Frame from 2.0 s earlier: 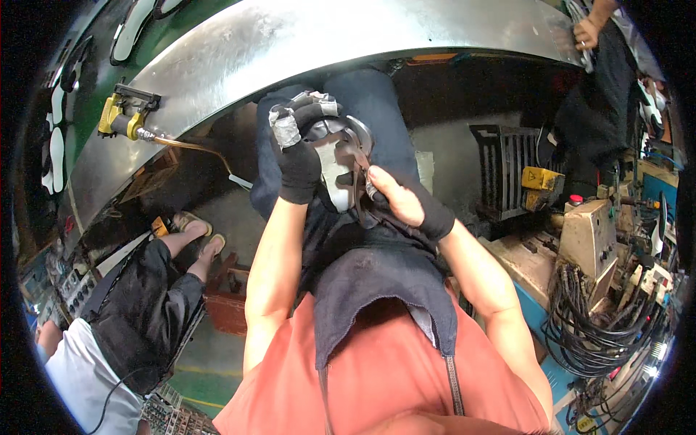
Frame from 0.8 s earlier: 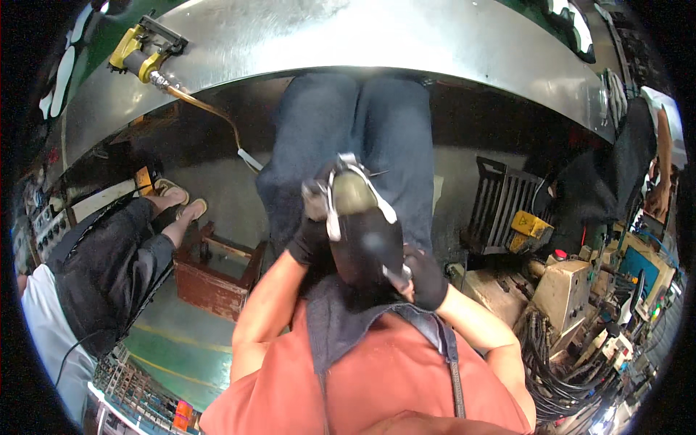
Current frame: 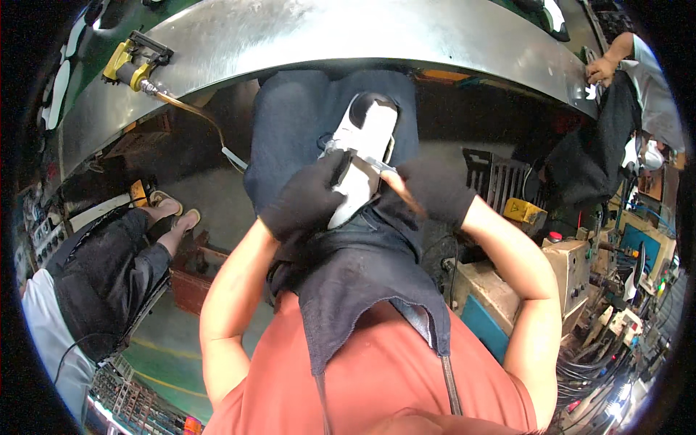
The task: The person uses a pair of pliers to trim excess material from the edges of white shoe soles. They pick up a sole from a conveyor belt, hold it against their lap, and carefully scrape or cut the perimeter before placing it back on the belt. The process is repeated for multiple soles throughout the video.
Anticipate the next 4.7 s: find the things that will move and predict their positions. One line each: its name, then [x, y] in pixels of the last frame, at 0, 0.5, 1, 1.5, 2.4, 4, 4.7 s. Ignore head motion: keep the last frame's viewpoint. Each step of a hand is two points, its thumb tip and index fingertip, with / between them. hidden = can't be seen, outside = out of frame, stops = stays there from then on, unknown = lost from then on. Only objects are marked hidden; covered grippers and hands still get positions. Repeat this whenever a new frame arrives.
metal lasting pliers: [383, 171] [397, 154] [402, 189] [374, 224] [365, 177] [405, 164] [439, 192]
black and white shoe: [362, 152] [355, 144] [359, 151] [359, 149] [360, 136] [369, 146] [376, 150]
left hand: [336, 174]/[345, 154] [354, 149]/[327, 119] [352, 191]/[342, 173] [360, 208]/[333, 173] [350, 195]/[330, 158] [360, 178]/[357, 147] [384, 186]/[364, 125]
right hand: [384, 179]/[398, 184] [417, 173]/[438, 173] [406, 201]/[408, 211] [383, 235]/[388, 222] [376, 190]/[397, 181] [409, 195]/[423, 185] [444, 196]/[423, 204]

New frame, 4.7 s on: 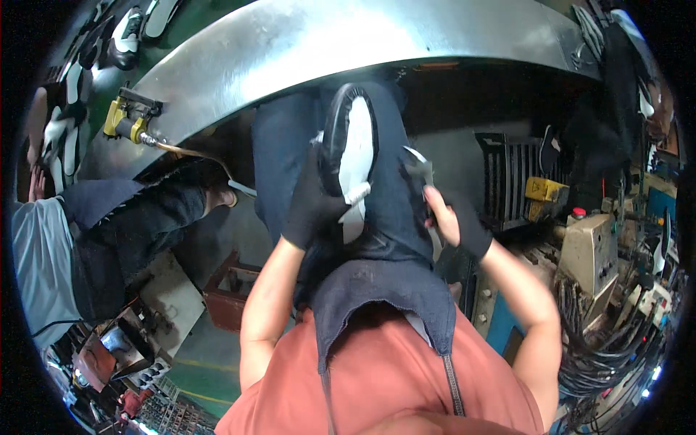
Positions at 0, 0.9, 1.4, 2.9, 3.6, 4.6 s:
metal lasting pliers: [424, 183] [417, 196] [421, 189] [355, 192] [339, 200] [345, 184]
black and white shoe: [351, 156] outside outside outside hidden hidden
black and white shoe: hidden outside outside [311, 187] [303, 183] [315, 181]
left hand: [364, 188]/[331, 135] outside outside [263, 145]/[300, 131] [281, 144]/[301, 134] [283, 126]/[317, 126]
right hand: [428, 186]/[413, 197] [425, 198]/[402, 215] [426, 196]/[404, 214] [365, 184]/[350, 216] [338, 199]/[327, 199] [346, 193]/[344, 218]

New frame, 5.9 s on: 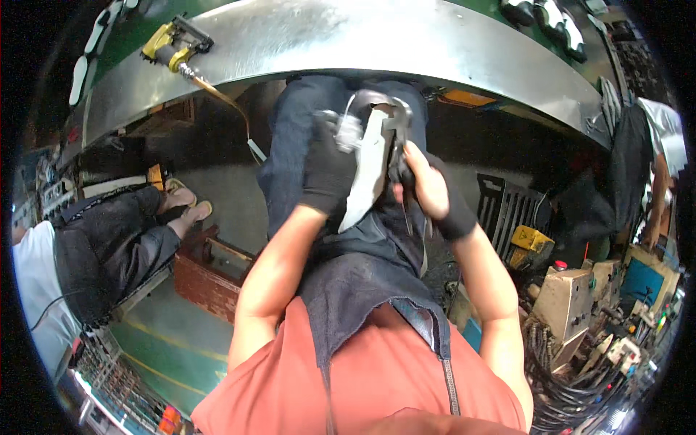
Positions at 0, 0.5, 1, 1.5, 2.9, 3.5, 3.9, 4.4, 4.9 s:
metal lasting pliers: [400, 147] [397, 175] [418, 176] [405, 205] [467, 195] [386, 187] [396, 169] [385, 188] [372, 172]
black and white shoe: [370, 161] [377, 167] [378, 151] [373, 166] [366, 147] [368, 138] [361, 144] [367, 150] [358, 140]
left hand: [352, 136]/[333, 117] [362, 182]/[356, 158] [380, 165]/[353, 128] [344, 209]/[347, 194] [372, 165]/[344, 113] [368, 188]/[344, 151] [342, 147]/[333, 133] [368, 208]/[337, 164] [355, 194]/[335, 154]
right hand: [407, 149]/[392, 176] [402, 183]/[411, 197] [424, 183]/[433, 199] [411, 214]/[412, 227] [474, 216]/[461, 233] [403, 193]/[419, 188] [403, 173]/[420, 187] [400, 195]/[413, 196] [387, 185]/[402, 169]

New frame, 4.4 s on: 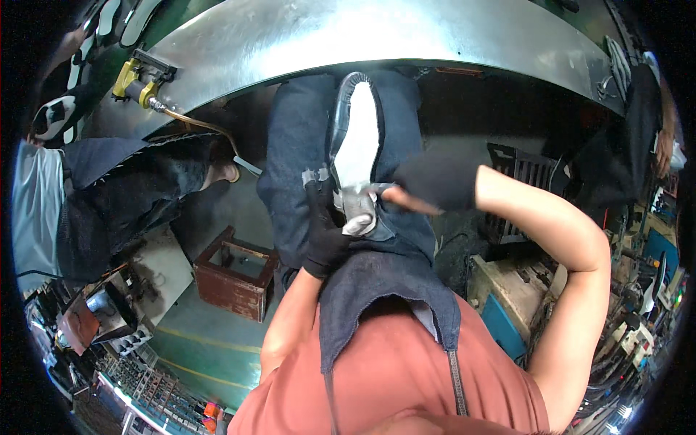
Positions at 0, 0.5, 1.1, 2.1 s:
metal lasting pliers: [378, 190] [365, 172] [347, 228] [368, 179]
black and white shoe: [356, 150] [346, 138] [345, 143] [369, 135]
left hand: [364, 212]/[326, 170] [352, 195]/[324, 157] [334, 164]/[321, 142] [326, 147]/[353, 145]
right hand: [395, 197]/[410, 194] [382, 185]/[397, 165] [362, 222]/[378, 211] [374, 195]/[379, 192]

